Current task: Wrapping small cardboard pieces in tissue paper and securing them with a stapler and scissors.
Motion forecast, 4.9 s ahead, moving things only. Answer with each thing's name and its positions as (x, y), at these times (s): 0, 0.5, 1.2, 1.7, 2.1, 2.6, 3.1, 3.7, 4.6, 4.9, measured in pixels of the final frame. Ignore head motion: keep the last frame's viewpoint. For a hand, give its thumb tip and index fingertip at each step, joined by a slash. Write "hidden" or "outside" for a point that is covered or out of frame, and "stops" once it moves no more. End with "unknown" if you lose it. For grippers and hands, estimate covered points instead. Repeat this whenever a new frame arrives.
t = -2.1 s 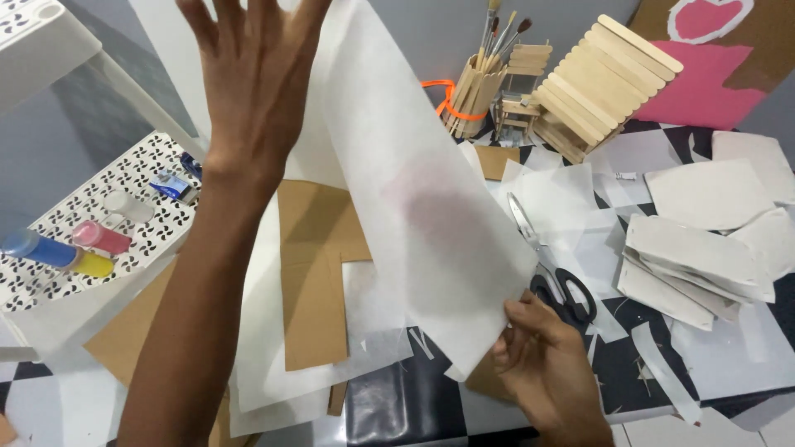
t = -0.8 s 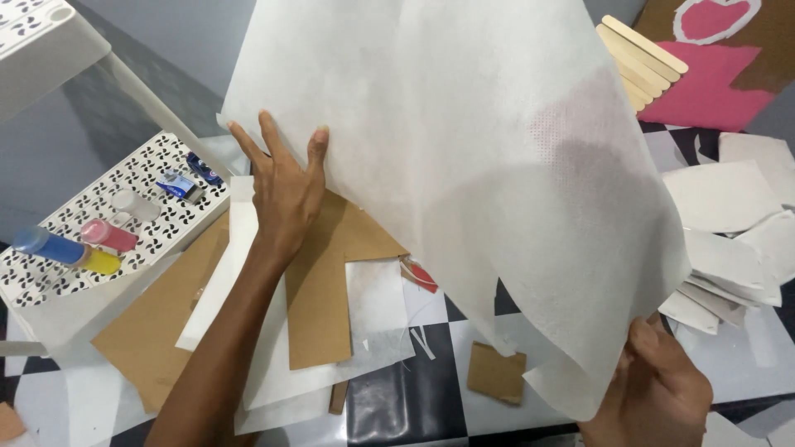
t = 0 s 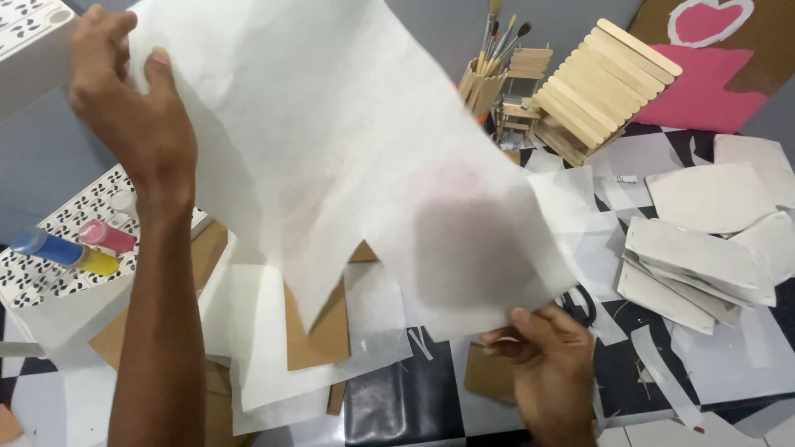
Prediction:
large white tissue paper sheet: (342, 137) (354, 184) (358, 195) (358, 191) (359, 190) (360, 191) (361, 192) stops
pink cardboard piece in tissue: (470, 242) (440, 251) (426, 273) (424, 263) (432, 265) (433, 267) (428, 259) (440, 261) (438, 271) (455, 283)
left hand: (153, 55)/(137, 19) (352, 305)/(375, 281) (398, 269)/(399, 265) (404, 262)/(403, 252) (398, 254)/(390, 266) (378, 238)/(392, 257) (438, 280)/(433, 280) (441, 282)/(436, 300) (437, 282)/(400, 334) (403, 273)/(393, 298)
right hand: (519, 312)/(515, 319) (486, 328)/(483, 342) (477, 325)/(474, 320) (474, 322)/(472, 324) (479, 329)/(475, 339) (480, 332)/(478, 344) (482, 324)/(479, 319) (508, 312)/(513, 293) (508, 326)/(530, 293) (510, 331)/(534, 294)

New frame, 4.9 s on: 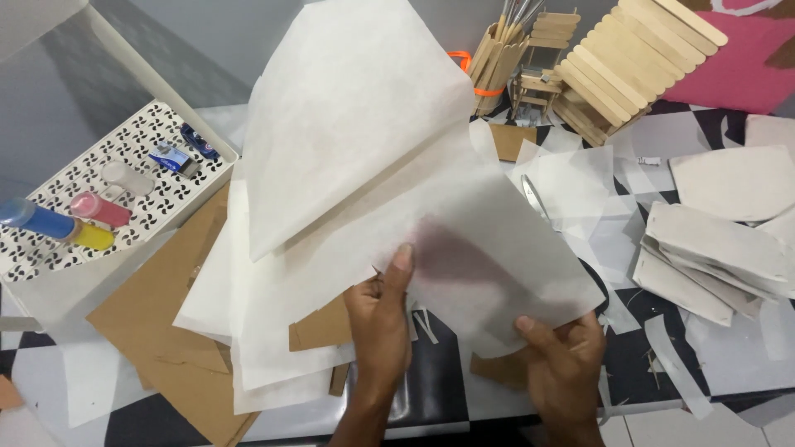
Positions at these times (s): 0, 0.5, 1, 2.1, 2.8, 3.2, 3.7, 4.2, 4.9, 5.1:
large white tissue paper sheet: (370, 174) (364, 179) (363, 178) (363, 180) (362, 179) (352, 178) (339, 192) (336, 190) (339, 184) (338, 193)
pink cardboard piece in tissue: (466, 267) (476, 270) (474, 260) (457, 258) (453, 257) (449, 255) (451, 247) (452, 247) (450, 233) (445, 223)
left hand: (412, 256)/(400, 282) (413, 246)/(412, 242) (411, 249)/(412, 264) (395, 242)/(398, 268) (395, 240)/(410, 244) (390, 239)/(411, 262) (400, 231)/(420, 249) (397, 232)/(405, 283) (405, 236)/(395, 261) (472, 286)/(452, 245)
right hand: (521, 318)/(547, 280) (544, 304)/(567, 263) (544, 299)/(553, 275) (547, 307)/(543, 288) (537, 310)/(561, 272) (535, 296)/(536, 286) (524, 296)/(526, 278) (518, 295)/(526, 279) (503, 296)/(513, 285) (495, 288)/(505, 279)

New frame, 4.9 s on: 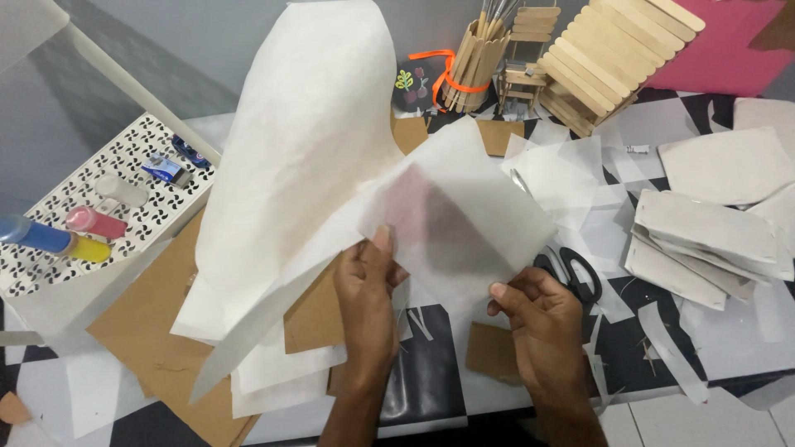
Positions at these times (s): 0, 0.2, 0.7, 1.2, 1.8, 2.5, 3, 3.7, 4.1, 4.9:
large white tissue paper sheet: (323, 186) (323, 195) (312, 201) (306, 204) (300, 203) (292, 202) (295, 209) stops
pink cardboard piece in tissue: (435, 230) (430, 219) (399, 219) (390, 220) (357, 214) (333, 210) (347, 214) (341, 226) (325, 225) (360, 234)
purple stapler: hidden hidden hidden hidden (466, 196) (450, 244) (436, 287) (437, 291) (445, 274) (439, 296)
left hand: (388, 234)/(381, 259) (455, 280)/(438, 241) (432, 283)/(428, 263) (434, 284)/(435, 287) (409, 279)/(408, 283) (390, 266)/(388, 274) (404, 269)/(402, 286) (409, 275)/(381, 317) (395, 270)/(370, 318) (411, 280)/(404, 312)
right hand: (492, 289)/(501, 278) (483, 281)/(493, 272) (452, 281)/(460, 264) (447, 282)/(453, 269) (456, 268)/(452, 254) (451, 202)/(445, 189) (420, 298)/(414, 262) (418, 305)/(416, 270) (427, 294)/(447, 266) (415, 320)/(419, 284)

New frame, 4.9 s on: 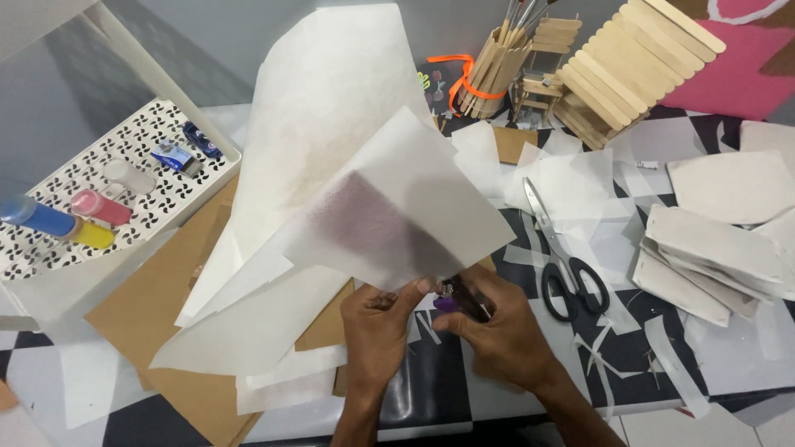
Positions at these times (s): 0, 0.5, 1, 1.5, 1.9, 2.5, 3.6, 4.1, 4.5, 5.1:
large white tissue paper sheet: (320, 205) (323, 205) (327, 205) (317, 203) (318, 197) (324, 193) (332, 202) (344, 168) (339, 172) (348, 180)
pink cardboard piece in tissue: (379, 232) (398, 232) (408, 228) (370, 215) (371, 217) (377, 212) (391, 261) (413, 244) (412, 254) (393, 274)
purple stapler: (460, 298) (465, 299) (473, 299) (485, 291) (481, 286) (475, 280) (517, 289) stops
black-handled scissors: (558, 257) (558, 257) (558, 257) (558, 257) (558, 257) (558, 257) (558, 257) (558, 257) (564, 261) (587, 254)
left hand: (429, 281)/(419, 313) (439, 285)/(425, 317) (446, 287)/(437, 303) (420, 277)/(417, 302) (414, 275)/(416, 297) (401, 274)/(403, 283) (389, 251)/(393, 237) (429, 214)/(417, 227) (435, 224)/(413, 247) (421, 252)/(334, 247)
right hand: (431, 321)/(435, 286) (438, 320)/(449, 295) (448, 315)/(456, 304) (456, 317)/(469, 262) (465, 300)/(476, 252) (467, 294)/(472, 246) (438, 321)/(430, 294) (479, 309)/(475, 291) (576, 308)/(585, 269) (607, 307)/(582, 249)

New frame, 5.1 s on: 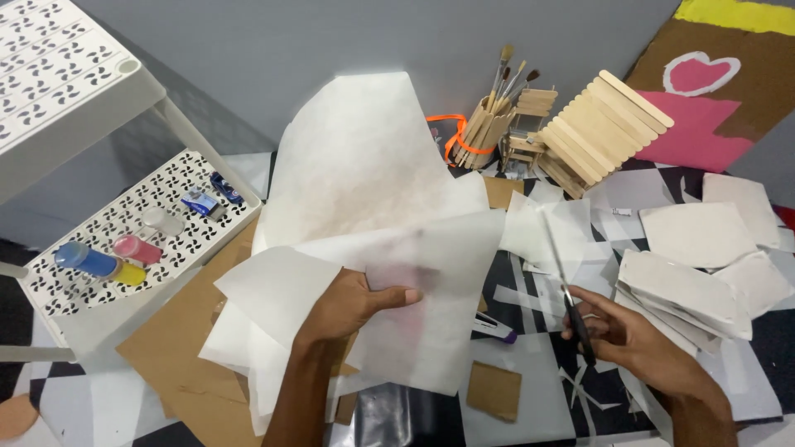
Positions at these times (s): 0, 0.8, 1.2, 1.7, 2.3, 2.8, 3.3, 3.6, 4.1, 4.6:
large white tissue paper sheet: (360, 236) (362, 244) (369, 243) (371, 246) (373, 253) (376, 255) (364, 240) (361, 229) (359, 241) (368, 244)
pink cardboard piece in tissue: (397, 317) (396, 330) (401, 335) (410, 342) (418, 357) (419, 367) (413, 347) (408, 288) (422, 287) (437, 284)
black-handled scissors: (566, 296) (541, 321) (539, 320) (517, 314) (504, 311) (493, 308) (516, 292) (492, 318) (456, 347) (440, 343)
left hand: (421, 297)/(348, 293) (418, 319)/(349, 307) (419, 325)/(355, 311) (428, 330)/(370, 314) (445, 339)/(438, 342) (446, 343)/(450, 338) (433, 320)/(428, 314) (421, 265)/(429, 256) (431, 274)/(433, 244) (431, 270)/(425, 236)
right hand: (586, 343)/(564, 289) (583, 374)/(529, 315) (577, 373)/(522, 318) (551, 359)/(508, 312) (548, 355)/(499, 316) (535, 351)/(486, 315) (551, 330)/(507, 290) (559, 359)/(483, 348) (502, 380)/(440, 377) (461, 385)/(423, 353)

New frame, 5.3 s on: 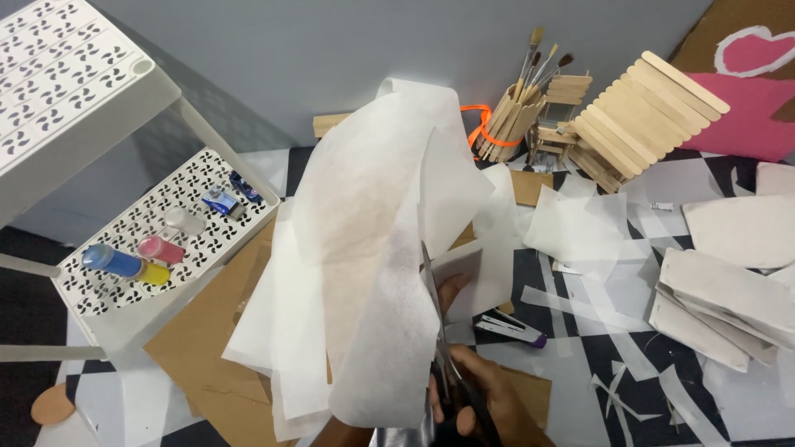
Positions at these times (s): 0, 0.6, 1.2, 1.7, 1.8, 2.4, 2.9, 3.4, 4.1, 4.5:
large white tissue paper sheet: (385, 248) (387, 250) (387, 250) (380, 258) (380, 258) (329, 242) stops
pink cardboard piece in tissue: (460, 283) (464, 282) (465, 282) (463, 287) (463, 286) (411, 288) (386, 285) (435, 279) (441, 284) (413, 250)
black-handled scissors: (443, 351) (442, 352) (439, 362) (441, 362) (442, 361) (471, 352) (519, 295) (558, 332) (558, 332) (537, 313)
left hand: (411, 274)/(400, 248) (410, 276)/(390, 247) (411, 284)/(381, 253) (462, 283)/(402, 238) (463, 283)/(400, 239) (420, 266)/(337, 215) (372, 256)/(318, 205) (393, 284)/(373, 231) (469, 341)/(469, 345) (444, 313)/(450, 323)
right hand: (459, 402)/(422, 365) (439, 375)/(426, 370) (453, 420)/(425, 351) (455, 415)/(425, 362) (455, 413)/(425, 361) (463, 403)/(459, 346) (532, 331)/(542, 306) (484, 348)/(480, 349) (471, 342)/(470, 330) (543, 319)/(547, 297)

